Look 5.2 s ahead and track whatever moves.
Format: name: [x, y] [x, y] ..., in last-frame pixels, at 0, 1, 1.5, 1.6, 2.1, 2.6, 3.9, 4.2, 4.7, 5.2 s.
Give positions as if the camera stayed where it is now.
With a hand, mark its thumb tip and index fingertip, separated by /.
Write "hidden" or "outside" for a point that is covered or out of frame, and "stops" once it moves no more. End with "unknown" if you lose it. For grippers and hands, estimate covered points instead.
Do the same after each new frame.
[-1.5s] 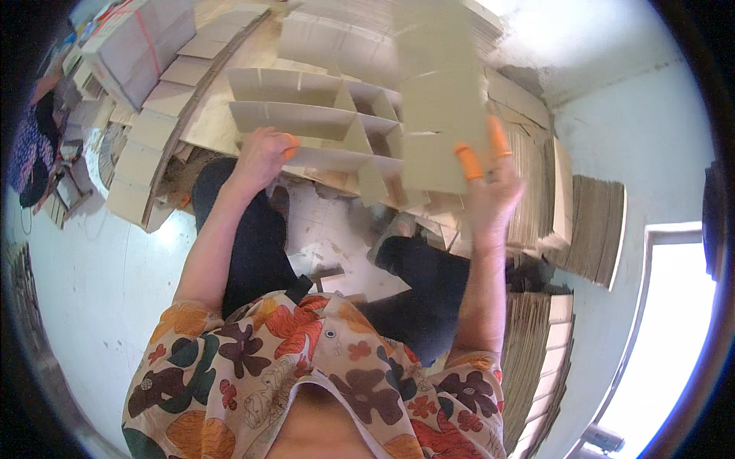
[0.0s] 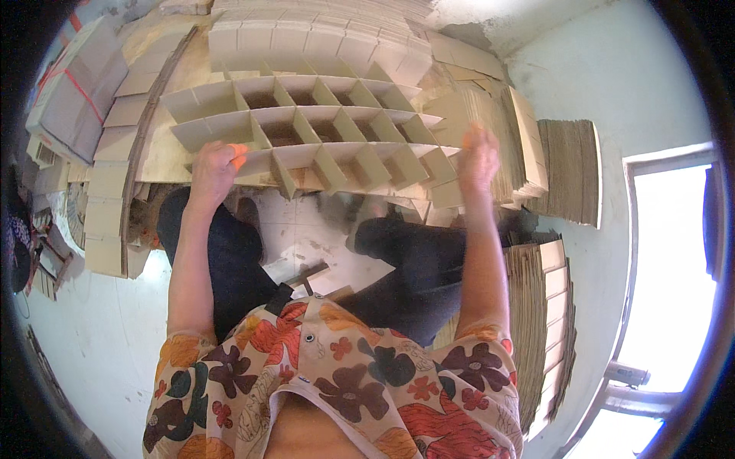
cardboard divider grid: [316, 129] [314, 132] [340, 123] [333, 119] [301, 117] [282, 124] [291, 53] [115, 97] [121, 113] [141, 98]
short slotted cardboard strip: hidden [517, 97] [228, 96] [216, 100] [209, 107] [211, 127] hidden hidden hidden hidden
short slotted cardboard strip: hidden hidden hidden hidden hidden hidden hidden [448, 146] [463, 134] [451, 60]
left hand: [241, 160]/[241, 151] [223, 162]/[217, 138] [211, 164]/[211, 154] [211, 163]/[210, 156] [210, 159]/[209, 158] [213, 159]/[213, 152] [159, 124]/[163, 105] [98, 164]/[95, 148] [119, 166]/[109, 152] [370, 63]/[373, 48]
right hand: [463, 142]/[473, 132] [517, 143]/[522, 144] [266, 131]/[275, 85] [254, 131]/[258, 89] [238, 135]/[237, 109] [232, 154]/[234, 141] [379, 117]/[374, 88] [458, 163]/[477, 142] [479, 150]/[492, 152] [455, 87]/[473, 73]

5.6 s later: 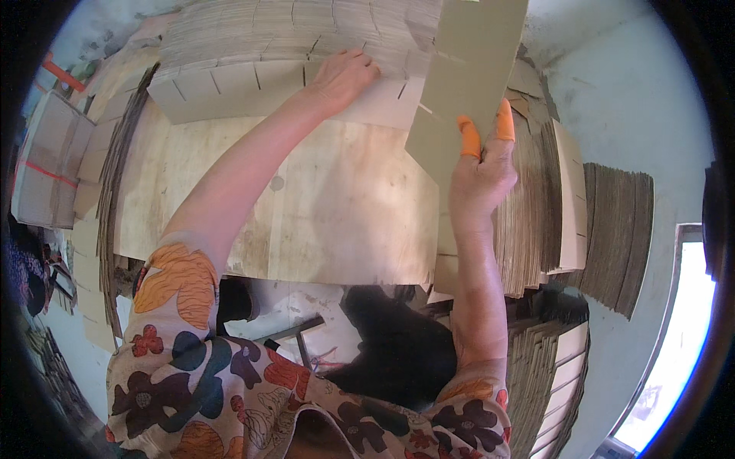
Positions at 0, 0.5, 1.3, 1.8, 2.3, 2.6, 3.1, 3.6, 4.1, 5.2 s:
short slotted cardboard strip: [465, 80] [441, 85] [433, 89] [434, 89] [432, 97] [433, 96] [440, 105] [433, 112] [430, 125] [411, 188]
long slotted cardboard strip: [281, 92] [284, 125] [333, 182] [336, 184] [343, 195] [342, 201] [345, 207] [349, 213] [345, 234] [324, 262]
long slotted cardboard strip: hidden hidden [280, 87] [280, 93] [294, 101] [293, 99] [328, 127] [347, 150] [345, 172] [330, 207]
long slotted cardboard strip: hidden hidden hidden hidden hidden hidden [287, 92] [274, 88] [275, 90] [278, 156]
left hand: [365, 78]/[371, 73] [393, 137]/[398, 134] [381, 98]/[381, 66] [371, 85]/[374, 85] [385, 98]/[391, 97] [384, 98]/[388, 96] [410, 125]/[403, 108] [373, 73]/[375, 64] [377, 73]/[380, 74] [367, 147]/[362, 138]
right hand: [469, 126]/[506, 101] [440, 147]/[469, 110] [422, 173]/[463, 129] [431, 173]/[462, 125] [426, 176]/[460, 131] [426, 181]/[460, 134] [435, 190]/[461, 142] [435, 199]/[455, 155] [432, 216]/[459, 169] [440, 251]/[435, 208]

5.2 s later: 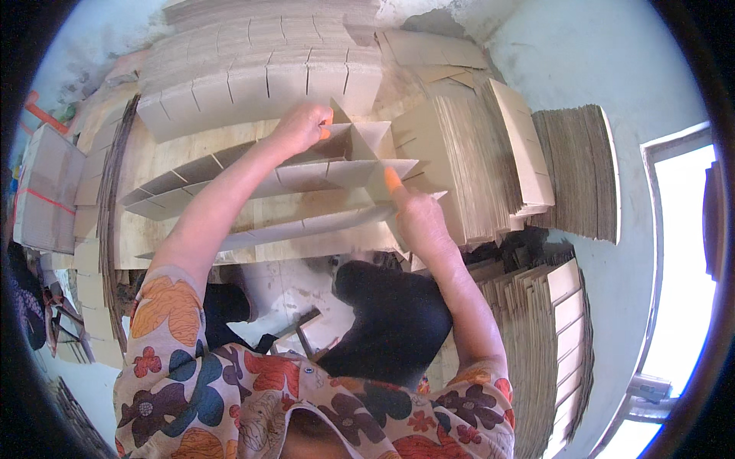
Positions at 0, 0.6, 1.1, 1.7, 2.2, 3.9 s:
long slotted cardboard strip: [301, 227] [295, 225] [287, 224] [274, 226] hidden hidden
long slotted cardboard strip: [299, 178] [271, 188] [271, 188] [249, 192] hidden hidden
cardboard divider grid: [293, 184] [283, 187] [270, 188] [260, 190] [247, 194] [234, 197]
short slotted cardboard strip: hidden hidden hidden [443, 144] [405, 163] [461, 108]
left hand: [326, 133]/[321, 126] [264, 230]/[261, 197] [259, 235]/[257, 209] [253, 227]/[256, 218] [257, 222]/[259, 210] [294, 225]/[288, 205]
right hand: [405, 209]/[392, 171] [448, 198]/[460, 189] [446, 196]/[454, 180] [470, 179]/[489, 164] [436, 171]/[450, 172] [511, 129]/[518, 119]

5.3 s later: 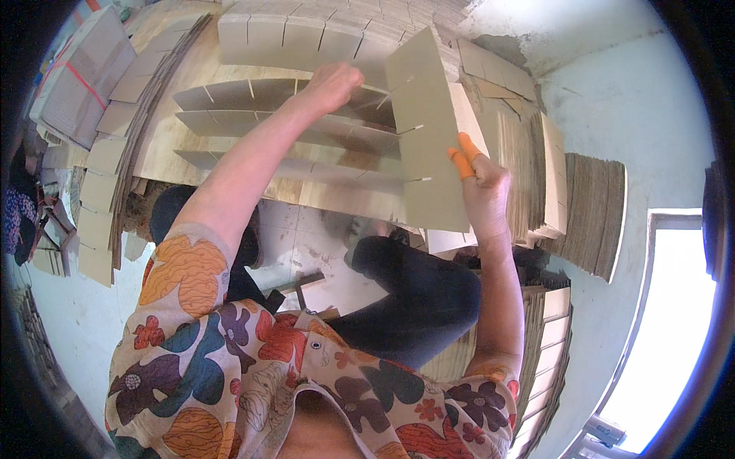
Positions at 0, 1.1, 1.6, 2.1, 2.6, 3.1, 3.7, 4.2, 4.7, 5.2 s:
short slotted cardboard strip: [427, 132] [496, 142] [500, 148] [401, 120] [388, 118] [360, 133] [357, 142] [357, 139] hidden hidden
short slotted cardboard strip: [469, 126] [469, 126] [469, 126] [469, 126] [469, 126] [469, 126] [455, 159] [471, 140] [331, 106] [313, 118]
left hand: [343, 89]/[346, 87] [372, 100]/[393, 79] [353, 110]/[359, 84] [329, 165]/[329, 159] [333, 162]/[332, 159] [335, 158]/[332, 160] [326, 162]/[328, 142] [292, 164]/[292, 143] [285, 157]/[284, 158] [289, 156]/[289, 158]
right hand: [455, 157]/[460, 142] [478, 149]/[505, 135] [520, 165]/[524, 161] [428, 133]/[445, 90] [406, 121]/[418, 80] [369, 145]/[371, 125] [466, 166]/[480, 167] [500, 129]/[515, 113] [354, 78]/[369, 44] [326, 98]/[327, 74]

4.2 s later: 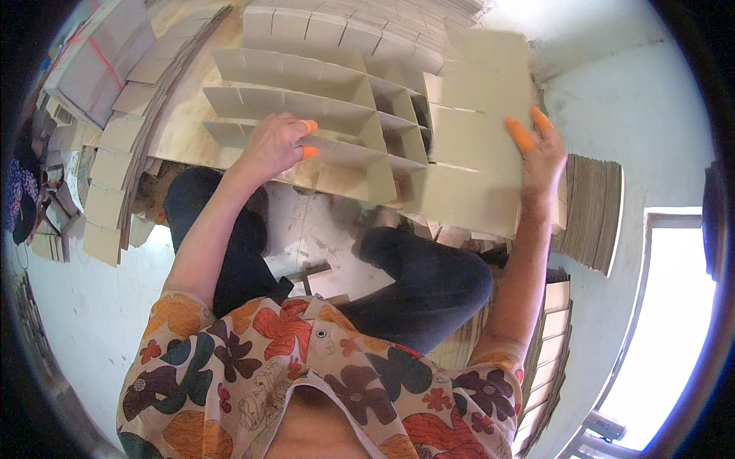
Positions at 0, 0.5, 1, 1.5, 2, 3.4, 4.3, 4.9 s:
cardboard divider grid: [331, 118] [320, 113] [320, 113] [322, 114] [329, 121] [288, 108] [301, 102] [315, 112]
short slotted cardboard strip: [480, 132] [358, 94] [340, 105] [331, 122] [328, 124] hidden hidden hidden
short slotted cardboard strip: hidden [435, 127] [435, 127] [435, 127] [461, 149] [246, 90] [251, 92] [264, 114]
left hand: [311, 149]/[312, 130] [304, 143]/[303, 143] [308, 142]/[308, 144] [314, 144]/[314, 136] [310, 140]/[307, 121] [277, 134]/[275, 133] [277, 136]/[278, 135] [281, 138]/[282, 126]
right hand: [506, 122]/[519, 110] [376, 70]/[390, 41] [347, 88]/[349, 66] [356, 100]/[359, 87] [482, 159]/[486, 167] [326, 77]/[331, 68] [302, 92]/[306, 82] [322, 136]/[347, 91]

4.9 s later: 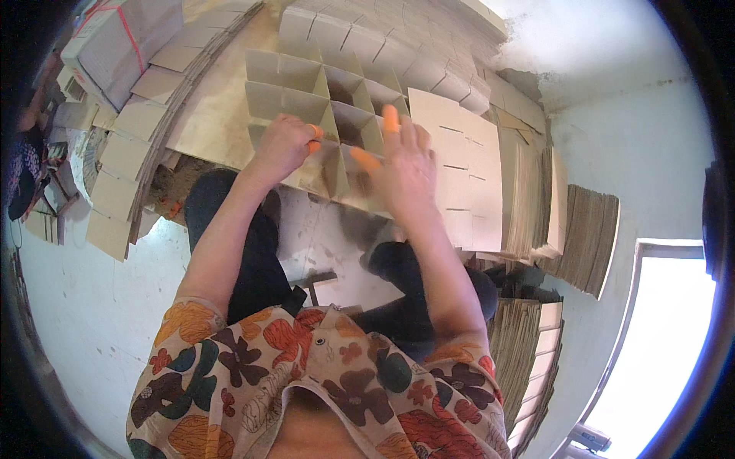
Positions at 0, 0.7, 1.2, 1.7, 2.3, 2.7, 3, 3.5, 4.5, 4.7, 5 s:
cardboard divider grid: [350, 126] [357, 133] [366, 123] [363, 124] [349, 122] [346, 120] [354, 126] [371, 134] [165, 56] [135, 74] [166, 80]
short slotted cardboard strip: [446, 166] [480, 127] [294, 82] [290, 89] [284, 97] [284, 117] hidden hidden hidden hidden hidden
short slotted cardboard strip: [485, 184] [485, 184] [485, 184] [485, 184] [485, 184] [485, 184] [485, 184] [485, 184] [501, 192] [504, 189] [514, 179]
left hand: [316, 147]/[319, 136] [280, 129]/[278, 102] [273, 128]/[274, 118] [274, 126]/[273, 120] [273, 128]/[274, 119] [273, 132]/[273, 113] [287, 150]/[302, 99] [315, 113]/[327, 100] [130, 104]/[126, 89] [127, 106]/[123, 89] [190, 104]/[176, 86]
right hand: [362, 153]/[392, 113] [474, 174]/[494, 146] [333, 104]/[342, 77] [327, 99]/[332, 75] [306, 103]/[308, 95] [291, 102]/[301, 99] [385, 82]/[414, 79] [430, 140]/[453, 119] [517, 178]/[518, 190] [529, 171]/[530, 183] [534, 178]/[542, 177]

